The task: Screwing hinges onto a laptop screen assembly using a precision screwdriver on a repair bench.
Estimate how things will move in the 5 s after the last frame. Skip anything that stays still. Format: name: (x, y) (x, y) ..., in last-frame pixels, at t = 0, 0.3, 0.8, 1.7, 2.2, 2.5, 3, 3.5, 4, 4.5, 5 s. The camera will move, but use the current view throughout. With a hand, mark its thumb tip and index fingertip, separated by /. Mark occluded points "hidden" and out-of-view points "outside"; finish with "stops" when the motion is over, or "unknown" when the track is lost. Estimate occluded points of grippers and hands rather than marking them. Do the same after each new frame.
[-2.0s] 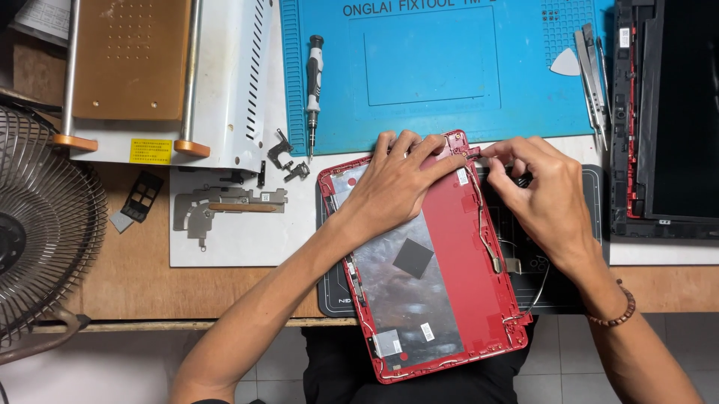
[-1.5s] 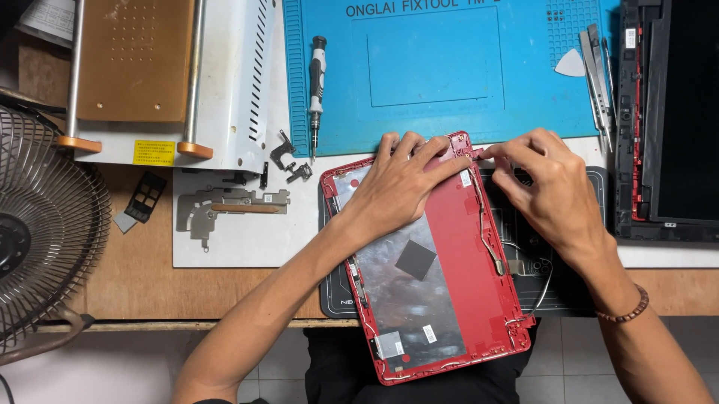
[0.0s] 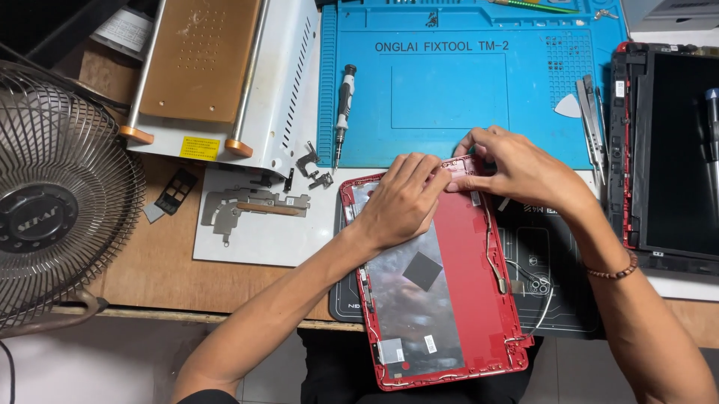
red laptop lid: (436, 274) (434, 273) (478, 179) (445, 148) stops
metal laptop hinge: (313, 169) (313, 169) (313, 169) (313, 169) (313, 169) (313, 169) (317, 164) (435, 184) (556, 221) (551, 222) (550, 230)
left hand: (432, 185)/(438, 186) (419, 180)/(436, 181) (335, 111)/(352, 112) (400, 147)/(397, 142) (355, 161)/(356, 151) (327, 180)/(326, 154) (317, 186)/(321, 169) (423, 207)/(432, 194) (533, 228)/(527, 220) (539, 245)/(541, 213) (526, 244)/(546, 218)
right hand: (452, 189)/(462, 160) (462, 167)/(459, 180) (612, 149)/(591, 134) (547, 195)/(548, 174) (548, 187)/(555, 164) (528, 175)/(531, 162) (583, 177)/(581, 167) (577, 212)/(577, 205) (557, 238)/(550, 241) (556, 240)/(545, 243) (602, 218)/(613, 205)

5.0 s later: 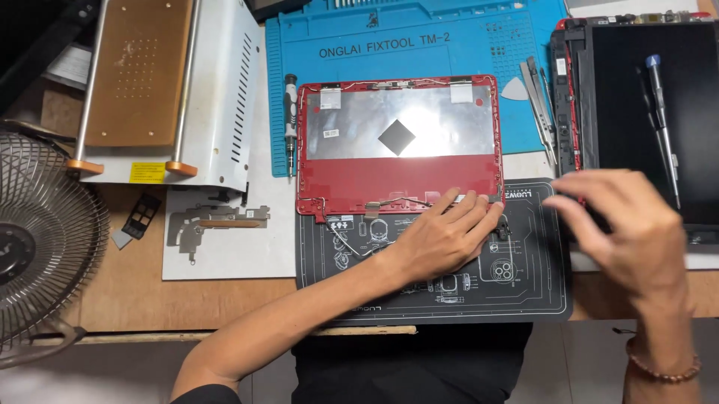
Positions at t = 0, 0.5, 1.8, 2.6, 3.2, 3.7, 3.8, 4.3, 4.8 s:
black screwdriver with blue cap: (664, 123) (642, 112) (629, 53) (568, 118) (578, 124) (607, 157) (608, 158) (606, 168) (601, 176)
left hand: (483, 233)/(498, 206) (486, 236)/(491, 206) (481, 235)/(487, 215) (479, 211)/(478, 196) (478, 209)/(478, 202) (479, 210)/(478, 203) (480, 210)/(477, 203) (478, 208)/(477, 205) (476, 205)/(472, 206)
right hand: (548, 201)/(557, 186) (646, 119)/(659, 91) (650, 48)/(668, 19) (575, 109)/(582, 91) (581, 119)/(593, 100) (624, 149)/(634, 133) (620, 156)/(629, 139) (626, 161)/(636, 146) (621, 166)/(636, 162)

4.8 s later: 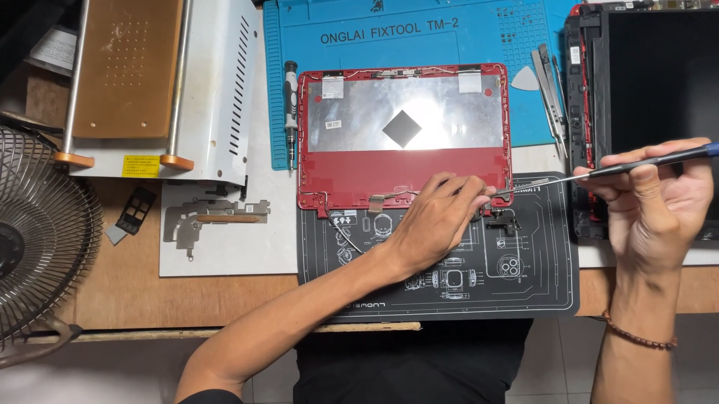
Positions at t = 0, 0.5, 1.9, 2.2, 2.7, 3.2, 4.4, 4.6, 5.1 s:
black screwdriver with blue cap: (618, 169) (614, 174) (585, 192) (590, 200) (590, 192) (592, 192) (538, 173) stops
silver and black precision screwdriver: (291, 113) (291, 113) (291, 113) (291, 113) (291, 113) (291, 113) (291, 113) (292, 111) (277, 105)
left hand: (487, 199)/(482, 200) (485, 198)/(478, 199) (495, 217)/(502, 196) (492, 221)/(502, 198) (483, 222)/(499, 203) (479, 220)/(497, 202) (336, 186)/(322, 160) (334, 189)/(313, 167) (310, 142)/(280, 119)
right hand: (640, 159)/(655, 155) (637, 167)/(645, 165) (587, 190)/(663, 156) (567, 179)/(676, 193) (599, 171)/(681, 189) (604, 174)/(680, 188) (503, 167)/(512, 157) (505, 170)/(515, 147) (505, 168)/(516, 145)

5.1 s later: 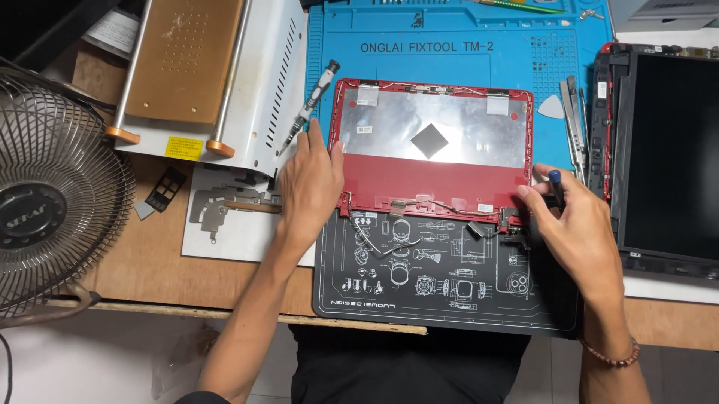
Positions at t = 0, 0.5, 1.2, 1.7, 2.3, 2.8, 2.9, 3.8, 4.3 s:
red laptop lid: (430, 150) (429, 144) (430, 97) stops
metal laptop hinge: (262, 181) (262, 181) (262, 181) (262, 181) (261, 179) (323, 184) (363, 183) (411, 155) (389, 150)
black screwdriver with blue cap: (558, 194) (555, 188) (548, 131) (466, 157) (411, 181) (412, 220) (429, 214) (451, 208) (449, 214)
silver and black precision screwdriver: (310, 105) (298, 95) stops
left hand: (339, 143)/(312, 118) (341, 156)/(333, 124) (332, 138)/(340, 107) (276, 216)/(278, 195) (267, 193)/(270, 198) (322, 211)/(325, 208) (358, 207)/(359, 206) (404, 191)/(415, 186) (385, 168)/(400, 160)
right hand: (523, 189)/(535, 168) (524, 177)/(525, 177) (522, 125)/(534, 105) (455, 149)/(457, 130) (409, 171)/(400, 155) (403, 192)/(390, 185) (401, 199)/(389, 189) (426, 181)/(414, 176) (424, 190)/(417, 185)

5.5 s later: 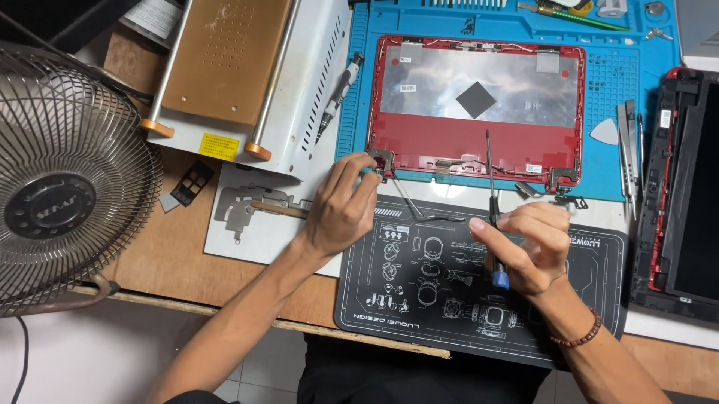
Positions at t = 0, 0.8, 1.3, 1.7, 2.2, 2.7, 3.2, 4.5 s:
black screwdriver with blue cap: (494, 215) (487, 213) (484, 215) (675, 159) (689, 111) (692, 117) (490, 164) (487, 162)
left hand: (373, 177)/(376, 181) (373, 183)/(380, 179) (384, 186)/(388, 170) (380, 187)/(392, 159) (385, 187)/(397, 161) (384, 173)/(391, 161) (393, 177)/(392, 154) (390, 173)/(382, 169)
right hand: (478, 225)/(474, 223) (475, 226)/(467, 222) (473, 222)/(466, 221) (663, 153)/(700, 151) (692, 100)/(707, 105) (701, 114)/outside (507, 168)/(521, 159) (507, 161)/(517, 150)

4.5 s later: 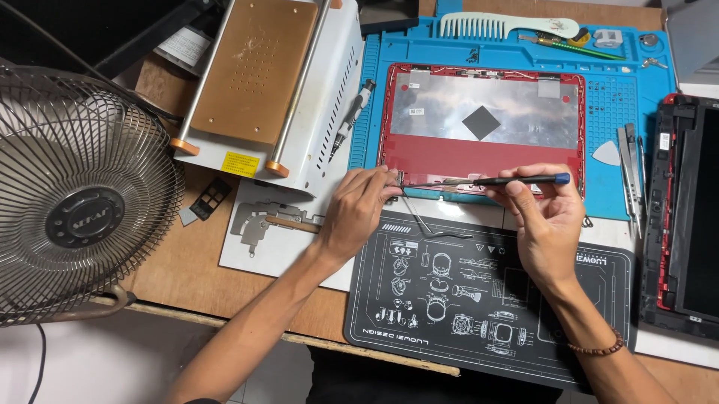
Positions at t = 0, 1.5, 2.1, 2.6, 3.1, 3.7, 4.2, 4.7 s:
black screwdriver with blue cap: (494, 181) (516, 150) (399, 148) (393, 140) stops
left hand: (401, 191)/(393, 187) (417, 212)/(401, 180) (410, 206)/(401, 180) stops
right hand: (514, 180)/(523, 170) (534, 140)/(609, 144) (406, 148)/(428, 132) (395, 146)/(410, 110) (399, 144)/(414, 110) (397, 148)/(412, 116) (393, 150)/(415, 119) (393, 147)/(412, 122)

